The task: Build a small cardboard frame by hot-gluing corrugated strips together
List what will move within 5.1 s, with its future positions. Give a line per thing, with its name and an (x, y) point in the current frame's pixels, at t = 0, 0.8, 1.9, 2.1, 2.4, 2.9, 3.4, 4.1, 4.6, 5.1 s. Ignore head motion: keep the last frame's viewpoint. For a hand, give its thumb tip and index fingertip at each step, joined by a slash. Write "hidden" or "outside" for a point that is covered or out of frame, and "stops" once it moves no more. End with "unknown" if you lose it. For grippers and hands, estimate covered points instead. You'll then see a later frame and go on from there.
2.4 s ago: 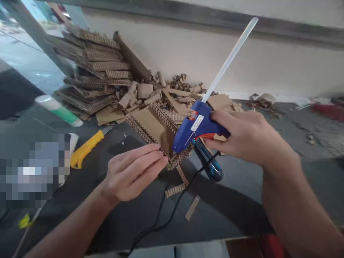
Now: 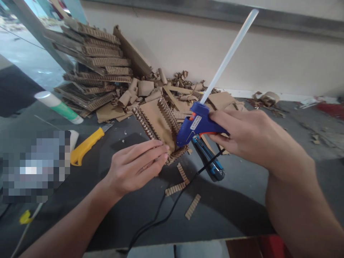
blue hot glue gun: (197, 125) (195, 123) (191, 124) (191, 124) (191, 124) (195, 122) (209, 113) (211, 132) (221, 124) (219, 127)
small cardboard frame: (160, 125) (157, 130) (156, 131) (156, 131) (156, 131) (156, 129) (165, 136) (185, 148) (189, 141) (188, 142)
left hand: (164, 158)/(167, 161) (165, 158)/(173, 157) (166, 158)/(173, 158) (167, 159)/(173, 159) (166, 159)/(173, 158) (164, 158)/(171, 157) (157, 152)/(165, 154) (173, 170)/(181, 172) (175, 166)/(178, 162) (159, 143)/(160, 142)
right hand: (210, 130)/(213, 128) (209, 126)/(211, 123) (215, 126)/(206, 122) (216, 125)/(207, 124) (215, 126)/(207, 126) (205, 127)/(210, 122) (201, 136)/(216, 126) (197, 142)/(205, 143) (203, 134)/(209, 139) (202, 137)/(209, 140)

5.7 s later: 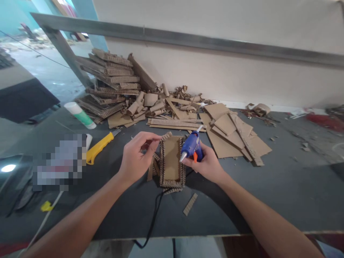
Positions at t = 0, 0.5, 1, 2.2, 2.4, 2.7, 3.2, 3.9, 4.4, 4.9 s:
blue hot glue gun: (192, 147) (189, 155) (186, 164) (187, 172) (187, 172) (186, 172) stops
small cardboard frame: (172, 161) (171, 164) (168, 163) stops
short corrugated cardboard strip: (165, 137) (166, 142) (167, 141) (171, 145) (168, 144) stops
left hand: (158, 142)/(160, 141) (160, 145)/(160, 142) (162, 143)/(162, 141) (166, 148)/(166, 147) (164, 149)/(164, 147) (164, 148)/(163, 147) (161, 147)/(168, 146) (165, 148)/(166, 144) (161, 147)/(168, 143) (160, 147)/(168, 144)
right hand: (181, 163)/(186, 153) (181, 164)/(185, 159) (185, 167)/(190, 167) (182, 171)/(183, 166) (182, 170)/(182, 166) (183, 169)/(184, 167) (180, 170)/(183, 168) (183, 169)/(187, 169) (186, 168)/(186, 168) (185, 168)/(190, 170)

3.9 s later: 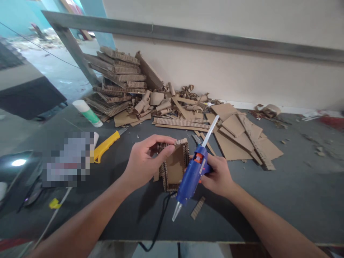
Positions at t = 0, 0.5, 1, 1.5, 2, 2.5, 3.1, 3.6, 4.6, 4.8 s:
blue hot glue gun: (194, 173) (193, 174) (192, 173) (191, 176) (192, 175) (193, 176) (220, 138) (201, 121) stops
small cardboard frame: (175, 166) (175, 166) (175, 166) (174, 168) (174, 167) (174, 167) (166, 150) (167, 152) stops
short corrugated cardboard strip: (177, 143) (177, 142) (178, 143) (177, 144) (174, 144) (175, 145) (168, 146) (167, 143) stops
left hand: (174, 148)/(174, 144) (170, 147)/(178, 143) (169, 147)/(178, 145) (170, 149)/(176, 146) (174, 144)/(171, 141) (174, 147)/(171, 145) (169, 150)/(167, 141) (166, 147)/(162, 139) stops
right hand: (192, 170)/(195, 171) (194, 169)/(195, 170) (193, 170)/(199, 172) (194, 171)/(203, 174) (191, 171)/(204, 174) (192, 171)/(202, 174) (204, 159)/(212, 143) (198, 128)/(208, 126) (199, 130)/(202, 122) (201, 130)/(205, 124)

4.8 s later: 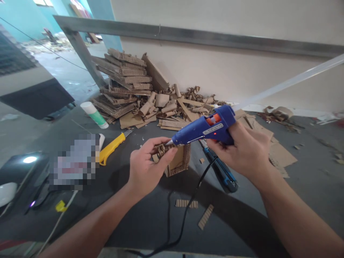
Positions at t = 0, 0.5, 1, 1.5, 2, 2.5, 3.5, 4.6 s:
blue hot glue gun: (210, 127) (213, 126) (219, 123) (220, 122) (225, 120) (225, 120) (232, 117) (207, 125)
right hand: (211, 135)/(215, 128) (214, 134)/(218, 123) (219, 132)/(223, 130) (222, 131)/(224, 124) (224, 128)/(226, 110) (226, 128)/(226, 112) (229, 126)/(233, 110) (187, 153)/(193, 136)

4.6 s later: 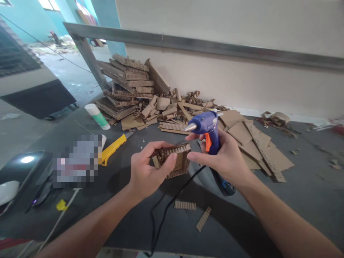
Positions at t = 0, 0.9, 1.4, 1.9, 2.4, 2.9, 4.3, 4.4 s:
blue hot glue gun: (206, 129) (202, 134) (203, 133) (204, 126) (202, 127) (197, 128) (186, 139) (186, 138)
small cardboard frame: (175, 161) (175, 161) (175, 162) (178, 161) (178, 160) (178, 164) (183, 161) (182, 161)
short corrugated cardboard strip: (176, 150) (177, 150) (178, 151) (178, 148) (179, 146) (173, 138) hidden hidden
left hand: (173, 155)/(169, 148) (175, 155)/(170, 148) (175, 155)/(171, 149) (176, 151)/(174, 148) (174, 151)/(172, 146) (170, 140)/(168, 141) (165, 144)/(168, 144) (165, 144)/(168, 144)
right hand: (187, 155)/(193, 139) (186, 152)/(191, 146) (185, 150)/(191, 146) (188, 147)/(196, 144) (188, 145)/(193, 142) (187, 139)/(192, 140) (191, 147)/(193, 142) (191, 147)/(193, 142)

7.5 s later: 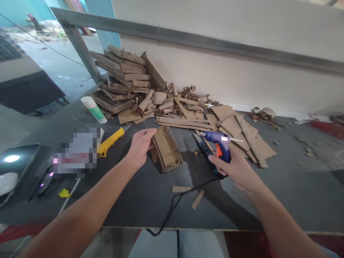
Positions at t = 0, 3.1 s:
blue hot glue gun: (219, 143) (188, 132)
small cardboard frame: (167, 148) (173, 157)
left hand: (159, 130)/(157, 133) (170, 133)/(167, 136)
right hand: (208, 157)/(217, 158) (176, 136)/(186, 138)

